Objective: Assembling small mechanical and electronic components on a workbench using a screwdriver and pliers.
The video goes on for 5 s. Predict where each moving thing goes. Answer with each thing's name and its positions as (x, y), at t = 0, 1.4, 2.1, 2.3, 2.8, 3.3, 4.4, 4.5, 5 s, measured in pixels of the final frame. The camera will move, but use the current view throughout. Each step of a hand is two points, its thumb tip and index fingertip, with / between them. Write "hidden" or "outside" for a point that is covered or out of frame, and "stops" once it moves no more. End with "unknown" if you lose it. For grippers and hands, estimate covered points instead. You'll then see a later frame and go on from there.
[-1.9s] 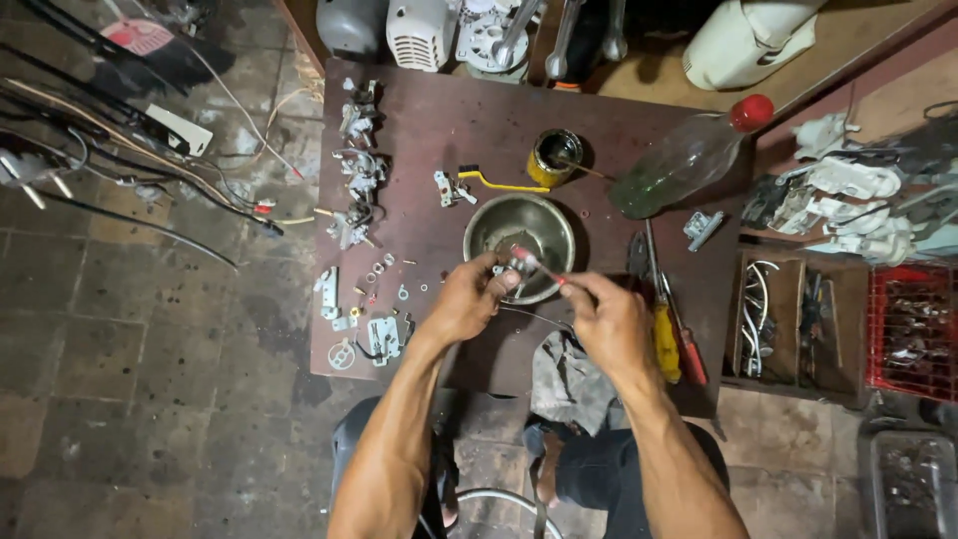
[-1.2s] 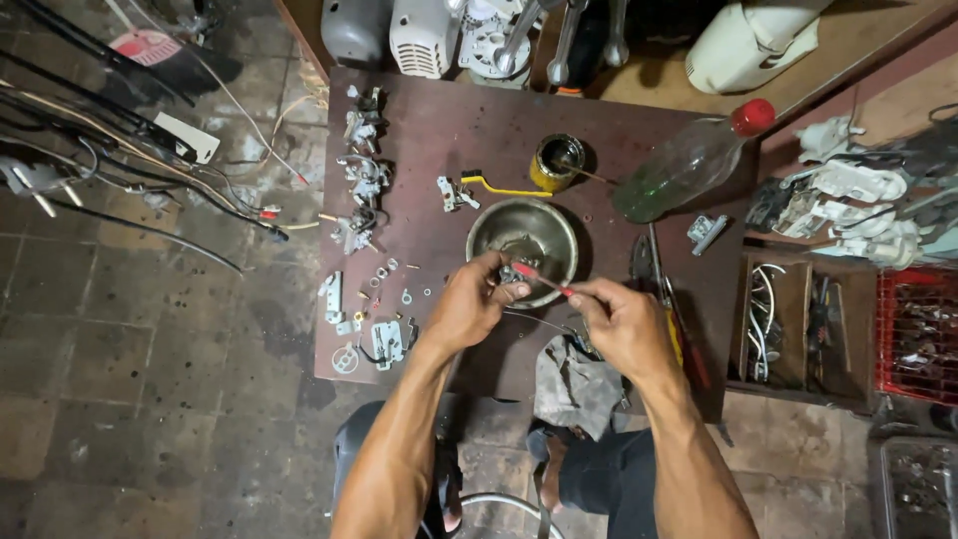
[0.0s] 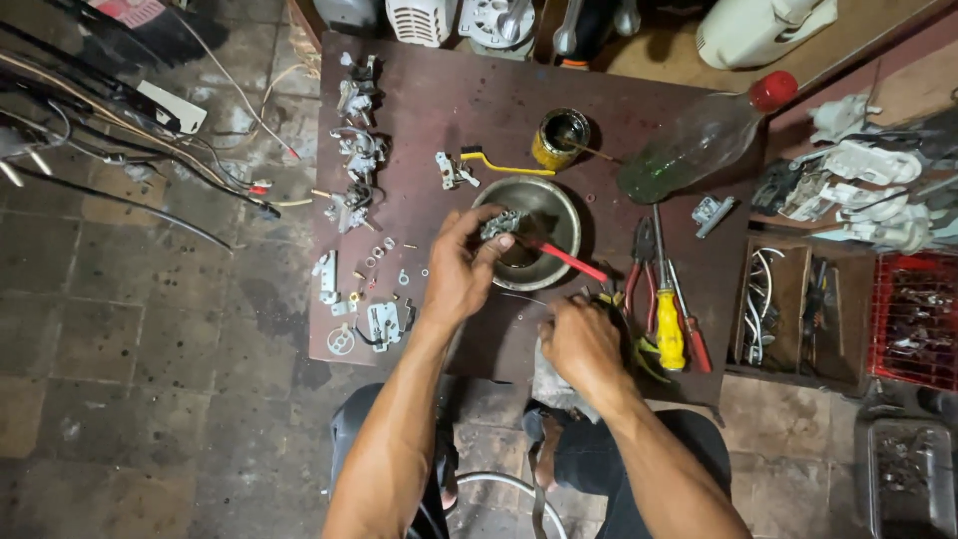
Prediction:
small metal valve body: (501, 226) (513, 243) (533, 264) (535, 256) (527, 247) (529, 246) (535, 260) (535, 260) (541, 267)
thin metal wire: (531, 299) (556, 258) (553, 265) (553, 261) (558, 256) (555, 257) (569, 274) stops
left hand: (511, 240)/(503, 212) (516, 258)/(517, 233) (534, 277)/(543, 245) (540, 274)/(530, 228) (537, 265)/(528, 226) (545, 276)/(533, 223) (550, 273)/(534, 234) (549, 274)/(533, 236) (554, 281)/(544, 244)
right hand: (548, 325)/(549, 320) (566, 262)/(558, 258) (560, 267)/(554, 263) (558, 269)/(555, 261) (571, 270)/(555, 263) (571, 270)/(551, 260) (589, 280)/(574, 267) (589, 280)/(573, 269) (595, 294)/(567, 275)

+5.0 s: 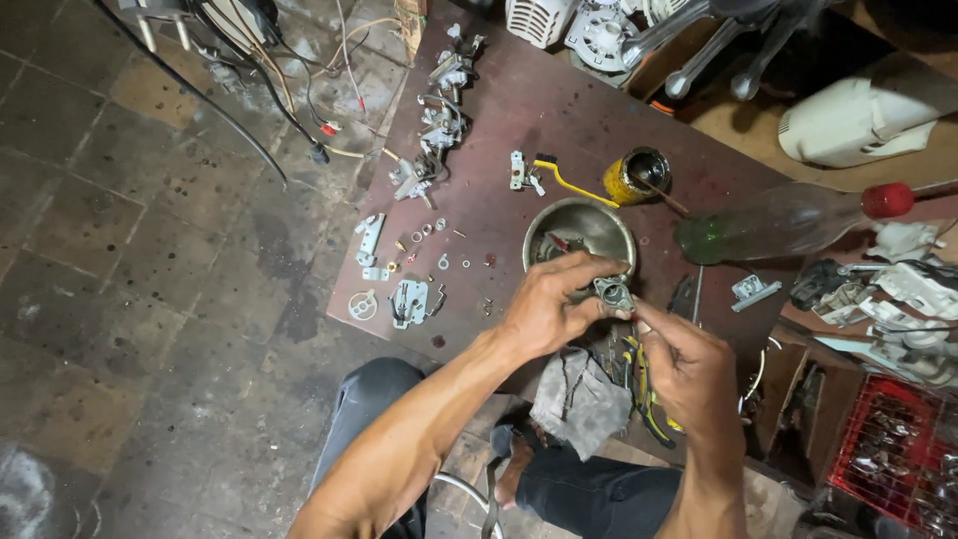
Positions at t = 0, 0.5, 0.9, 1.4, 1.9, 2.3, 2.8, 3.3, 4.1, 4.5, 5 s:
thin metal wire: (638, 313) (644, 318) (643, 319) (639, 316) (639, 318) (638, 318) (642, 320) (651, 322) (648, 321) (653, 322) (666, 304)
left hand: (621, 311)/(623, 272) (614, 314)/(627, 270) (617, 316)/(627, 271) (614, 316)/(625, 272) (621, 315)/(620, 271) (615, 319)/(622, 273) (613, 319)/(623, 275) (616, 322)/(623, 273) (628, 326)/(630, 279) (629, 320)/(629, 273) (627, 324)/(633, 291)
right hand: (649, 335)/(629, 308) (665, 349)/(653, 315) (655, 341)/(648, 308) (660, 350)/(651, 312) (656, 346)/(644, 311) (658, 346)/(647, 314) (658, 347)/(649, 317) (663, 351)/(657, 325) (654, 347)/(651, 322) (670, 354)/(667, 329) (682, 337)/(685, 314)

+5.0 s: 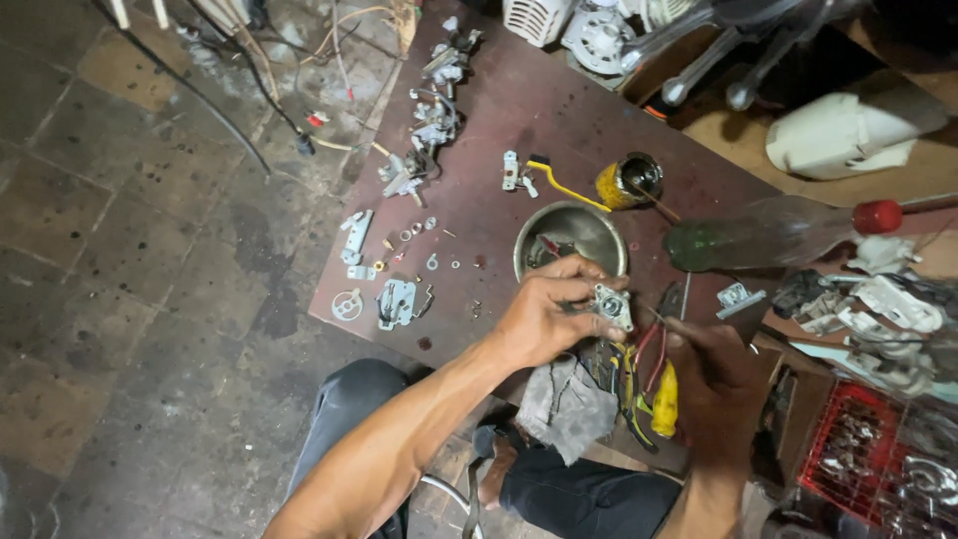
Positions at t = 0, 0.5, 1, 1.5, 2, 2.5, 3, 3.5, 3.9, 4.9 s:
small metal valve body: (611, 305) (606, 325) (623, 352) (617, 344) (613, 333) (611, 319) (609, 314) (609, 319) (618, 332) (613, 341)
thin metal wire: (654, 314) (642, 330) (645, 350) (646, 347) (646, 338) (643, 332) (664, 332) (670, 330) (643, 353) (651, 358)
left hand: (616, 335)/(622, 302) (615, 360)/(622, 314) (611, 379)/(633, 339) (600, 373)/(620, 335) (595, 362)/(618, 324) (593, 350)/(623, 319) (601, 344)/(615, 310) (598, 351)/(615, 317) (601, 357)/(619, 321) (595, 362)/(616, 330)
right hand: (669, 347)/(672, 325) (665, 348)/(658, 338) (659, 358)/(647, 348) (667, 366)/(659, 347) (671, 364)/(660, 338) (670, 351)/(663, 331) (698, 358)/(698, 341) (699, 353)/(703, 342) (676, 375)/(666, 356) (668, 387)/(670, 362)

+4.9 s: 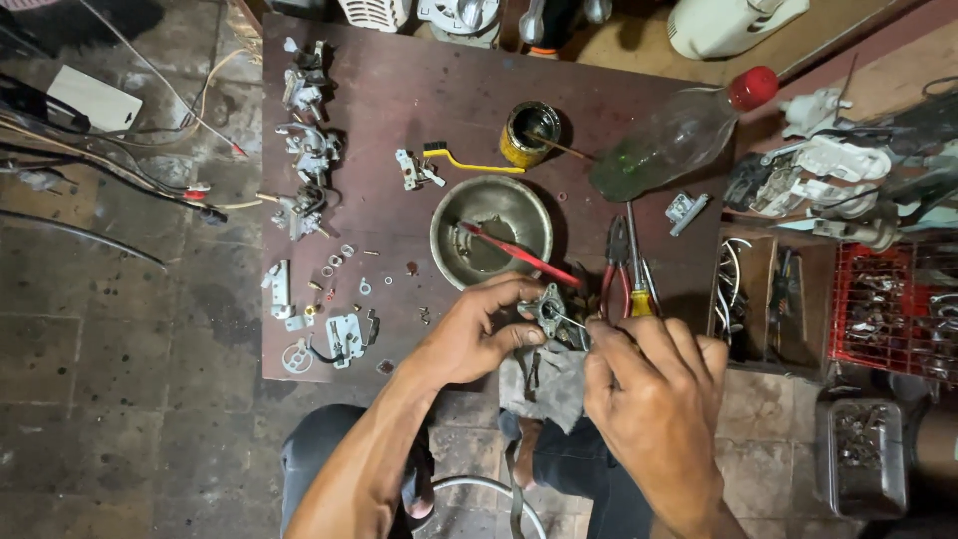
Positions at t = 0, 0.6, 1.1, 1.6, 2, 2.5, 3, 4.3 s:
small metal valve body: (549, 313) (549, 319) (548, 327) (548, 324) (495, 251) (503, 264) (507, 273) (521, 302)
thin metal wire: (578, 323) (582, 325) (581, 327) (581, 319) (600, 294) (547, 297) (548, 299) (564, 300)
left hand: (538, 339)/(549, 301) (537, 342)/(547, 300) (528, 345)/(546, 306) (523, 343)/(541, 301) (491, 272)/(493, 257) (496, 279)/(497, 262) (513, 304)/(496, 282) (524, 328)/(496, 306)
right hand: (603, 348)/(596, 323) (612, 345)/(603, 326) (606, 347)/(603, 325) (614, 341)/(604, 320) (624, 314)/(618, 303) (580, 325)/(570, 301) stops

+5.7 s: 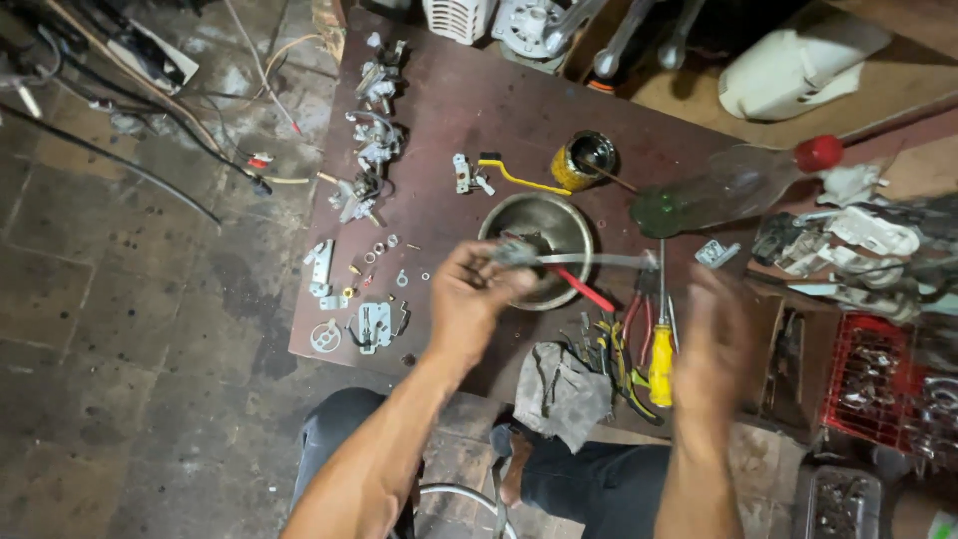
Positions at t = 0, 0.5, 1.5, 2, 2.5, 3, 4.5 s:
small metal valve body: (513, 255) (490, 226) (518, 252) (507, 246) (529, 262) (537, 272) (544, 278)
red toothbrush: (567, 277) (558, 250) (558, 280) (595, 290) (582, 285) stops
thin metal wire: (590, 260) (582, 247) (569, 225) (536, 201) (588, 270) (585, 282) (602, 302)
left hand: (530, 282)/(507, 255) (493, 240)/(469, 216) (518, 259)/(510, 239) (502, 245)/(494, 224) (528, 274)/(521, 244) (535, 273)/(526, 247) (537, 275)/(529, 263)
right hand: (686, 297)/(681, 278) (577, 284)/(578, 265) (583, 308)/(569, 297) (605, 308)/(598, 299) (593, 270)/(582, 264) (583, 275)/(570, 269) (595, 289)/(583, 299)

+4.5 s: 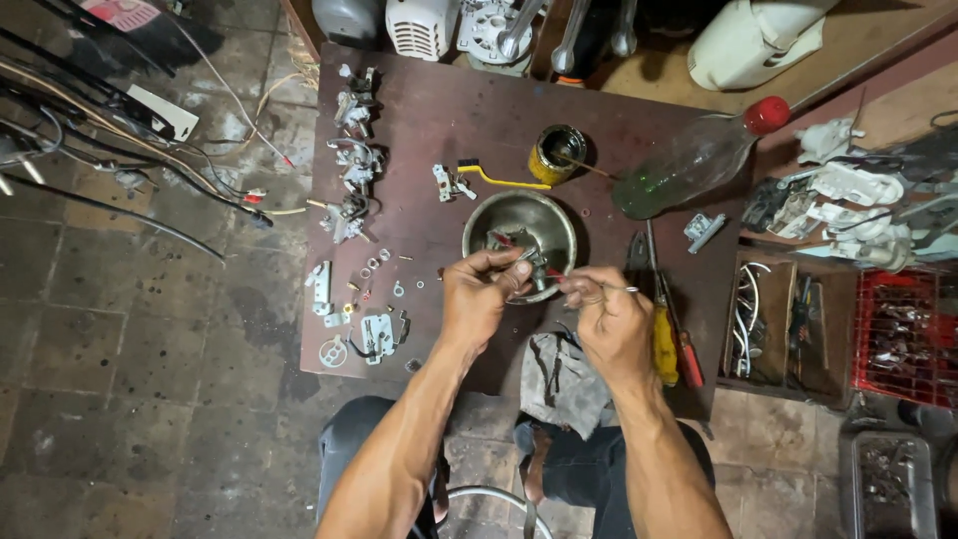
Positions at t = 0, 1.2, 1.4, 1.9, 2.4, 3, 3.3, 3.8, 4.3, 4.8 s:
small metal valve body: (534, 268) (485, 271) (482, 288) (471, 304) (460, 306) (454, 308) (462, 307) (502, 313) (515, 327) (512, 357)
thin metal wire: (590, 284) (539, 326) stops
grey cloth rag: (564, 382) (553, 346) (525, 333) (527, 304) (548, 322) (701, 330) (687, 226) (675, 268) stops
black hose with nozzle: hidden hidden hidden hidden (593, 382) (593, 382) (593, 382) (586, 348) (585, 380) (547, 380)
left hand: (527, 266)/(518, 255) (479, 257)/(478, 248) (463, 283)/(464, 273) (452, 304)/(452, 297) (440, 307)/(438, 300) (435, 310)/(435, 304) (443, 310)/(442, 304) (497, 331)/(489, 295) (514, 345)/(504, 319) (505, 369)/(508, 357)
right hand: (578, 273)/(568, 284) (562, 353)/(566, 344) (552, 331)/(559, 318) (569, 334)/(582, 327) (573, 312)/(572, 302) (699, 294)/(702, 275) (726, 237)/(741, 230) (574, 358)/(586, 346) (592, 377)/(581, 361) (550, 387)/(539, 367)

